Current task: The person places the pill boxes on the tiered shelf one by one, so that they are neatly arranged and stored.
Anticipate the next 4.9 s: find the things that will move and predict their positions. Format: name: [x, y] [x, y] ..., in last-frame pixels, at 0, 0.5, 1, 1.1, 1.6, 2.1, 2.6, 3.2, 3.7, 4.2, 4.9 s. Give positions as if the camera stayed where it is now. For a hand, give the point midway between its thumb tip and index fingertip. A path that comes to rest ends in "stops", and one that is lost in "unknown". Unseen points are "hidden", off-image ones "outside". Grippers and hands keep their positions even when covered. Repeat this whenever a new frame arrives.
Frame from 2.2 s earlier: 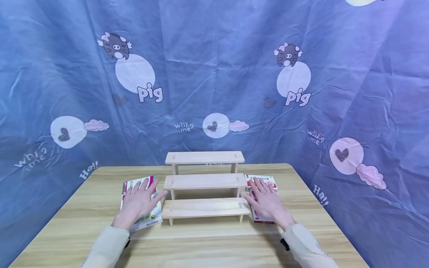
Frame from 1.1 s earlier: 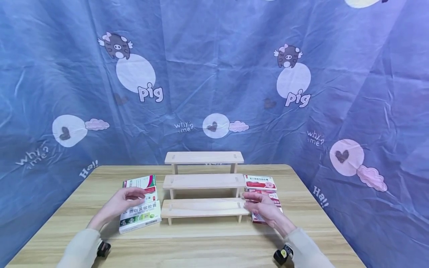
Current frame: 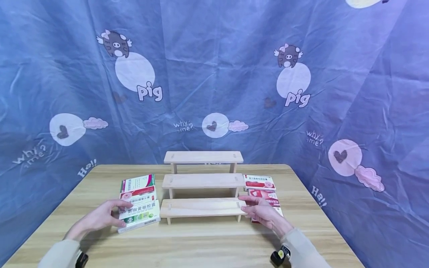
white and green pill box: [139, 217] [138, 218] [138, 218] [137, 218] [137, 214] [134, 198] [136, 177] [148, 162] [160, 157] [173, 153] [187, 151]
left hand: [131, 218] [128, 223] [129, 225] [128, 226] [126, 220] [123, 203] [126, 187] [137, 173] [150, 167] [164, 163] [177, 159]

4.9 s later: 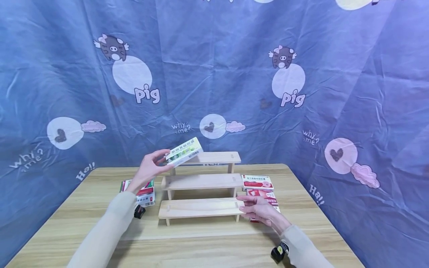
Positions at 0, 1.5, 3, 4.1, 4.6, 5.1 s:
white and green pill box: [184, 152] [204, 153] [215, 155] stops
left hand: [174, 160] [196, 158] [207, 155] [209, 153] [204, 151] [192, 153]

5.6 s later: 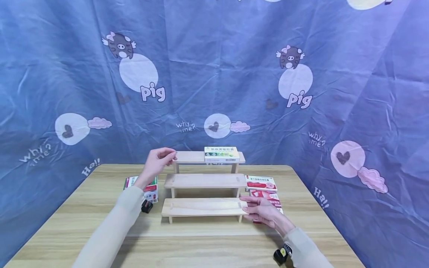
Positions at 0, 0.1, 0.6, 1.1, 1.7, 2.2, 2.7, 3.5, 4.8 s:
white and red pill box: [149, 197] [149, 197] [149, 197] [149, 197] [149, 197] [149, 197] [142, 197] [141, 200] [140, 185]
left hand: [178, 154] [176, 155] [159, 167] [149, 180] [141, 190] [137, 195] [134, 198] [130, 204] [129, 188]

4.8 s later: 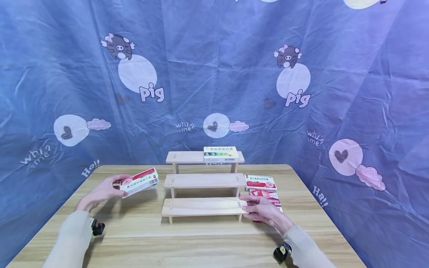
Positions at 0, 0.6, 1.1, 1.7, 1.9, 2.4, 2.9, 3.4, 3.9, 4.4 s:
white and red pill box: [139, 182] [142, 160] [152, 150] [165, 151] [169, 153] [178, 153] [184, 154] stops
left hand: [129, 188] [132, 167] [141, 157] [154, 158] [157, 156] [167, 155] [173, 153] [173, 151] [176, 154] [178, 154]

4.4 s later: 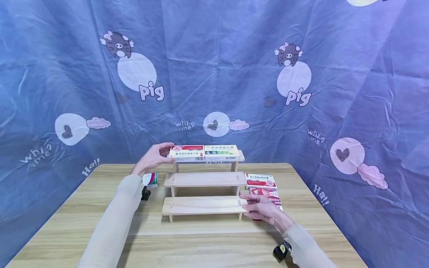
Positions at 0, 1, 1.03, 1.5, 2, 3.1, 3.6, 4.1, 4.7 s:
white pill box with magenta and teal trim: [149, 179] [149, 179] [149, 179] [149, 179] [149, 179] [149, 179] [149, 179] [136, 181] [137, 181]
left hand: [178, 153] [170, 145] [169, 145] [163, 151] [157, 164] [141, 177] [140, 180] [138, 184] [137, 186]

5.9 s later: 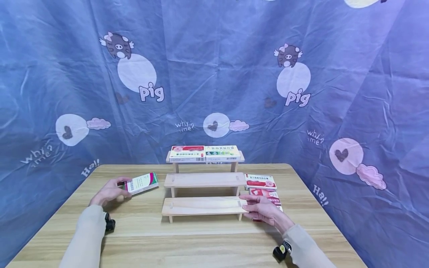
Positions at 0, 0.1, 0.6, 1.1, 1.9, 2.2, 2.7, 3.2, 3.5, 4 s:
white pill box with magenta and teal trim: [142, 184] [142, 183] [140, 178] [144, 177] [161, 182] [168, 180] [176, 179] [184, 180] [186, 179] [187, 177]
left hand: [132, 190] [132, 190] [129, 185] [132, 184] [149, 186] [158, 185] [166, 183] [173, 181] stops

